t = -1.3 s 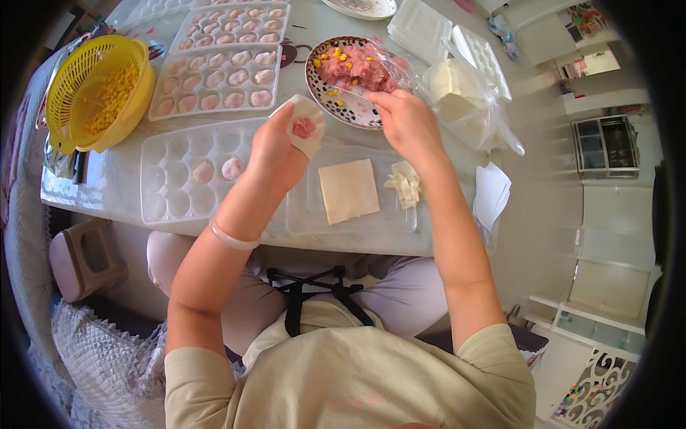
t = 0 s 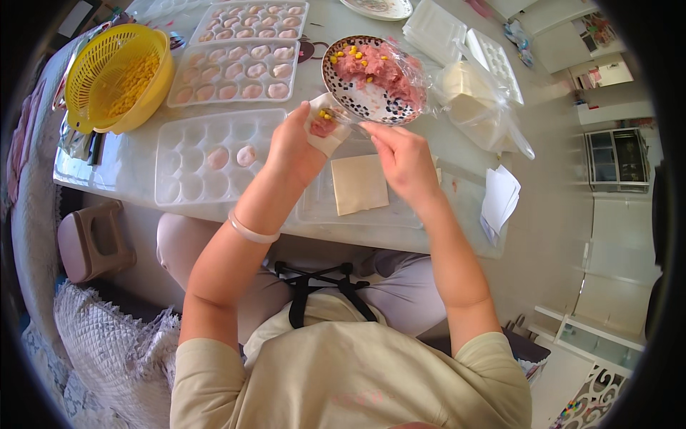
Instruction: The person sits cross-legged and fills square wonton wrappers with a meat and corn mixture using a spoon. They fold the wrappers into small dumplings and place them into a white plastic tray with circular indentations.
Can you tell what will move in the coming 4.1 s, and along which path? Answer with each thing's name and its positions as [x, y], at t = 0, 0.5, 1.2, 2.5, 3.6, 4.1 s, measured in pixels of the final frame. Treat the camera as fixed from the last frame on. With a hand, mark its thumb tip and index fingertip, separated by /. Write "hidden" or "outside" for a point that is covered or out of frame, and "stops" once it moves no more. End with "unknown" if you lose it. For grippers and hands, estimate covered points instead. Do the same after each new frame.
wonton wrapper with meat and corn filling: [326, 123] [312, 120] [311, 126] [314, 136] [324, 129] [333, 131]
flat filling spatula: [346, 119] [340, 143] [416, 89] [367, 156] [350, 178] [353, 166]
left hand: [305, 104]/[330, 101] [286, 106]/[317, 93] [286, 109]/[315, 96] [280, 120]/[310, 102] [293, 116]/[332, 103] [296, 118]/[338, 106]
right hand: [376, 141]/[367, 122] [384, 178]/[366, 152] [438, 104]/[434, 112] [399, 188]/[390, 168] [385, 200]/[374, 182] [384, 190]/[374, 171]

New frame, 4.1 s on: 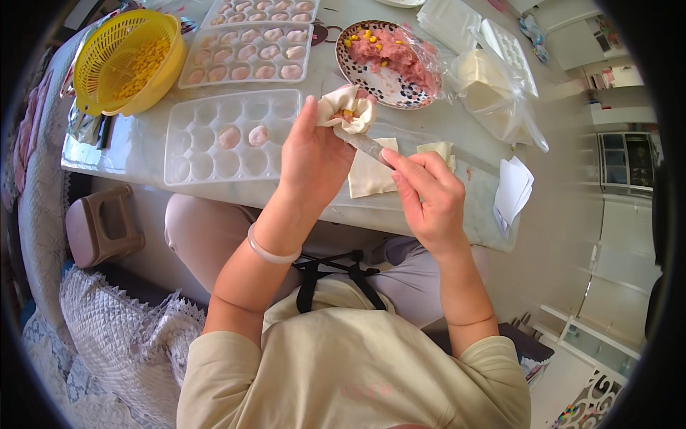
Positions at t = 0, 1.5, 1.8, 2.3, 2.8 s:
wonton wrapper with meat and corn filling: [346, 112] [342, 118] [344, 127] [345, 145] [346, 156]
flat filling spatula: [367, 147] [380, 152] [376, 154] [375, 161] [382, 167]
left hand: [309, 97]/[352, 87] [330, 124]/[355, 106] [335, 130]/[368, 111] [341, 143]/[381, 131] [351, 147]/[382, 136]
right hand: [398, 172]/[389, 152] [415, 184]/[409, 161] [409, 184]/[403, 162] [414, 188]/[405, 165] [419, 188]/[408, 169]

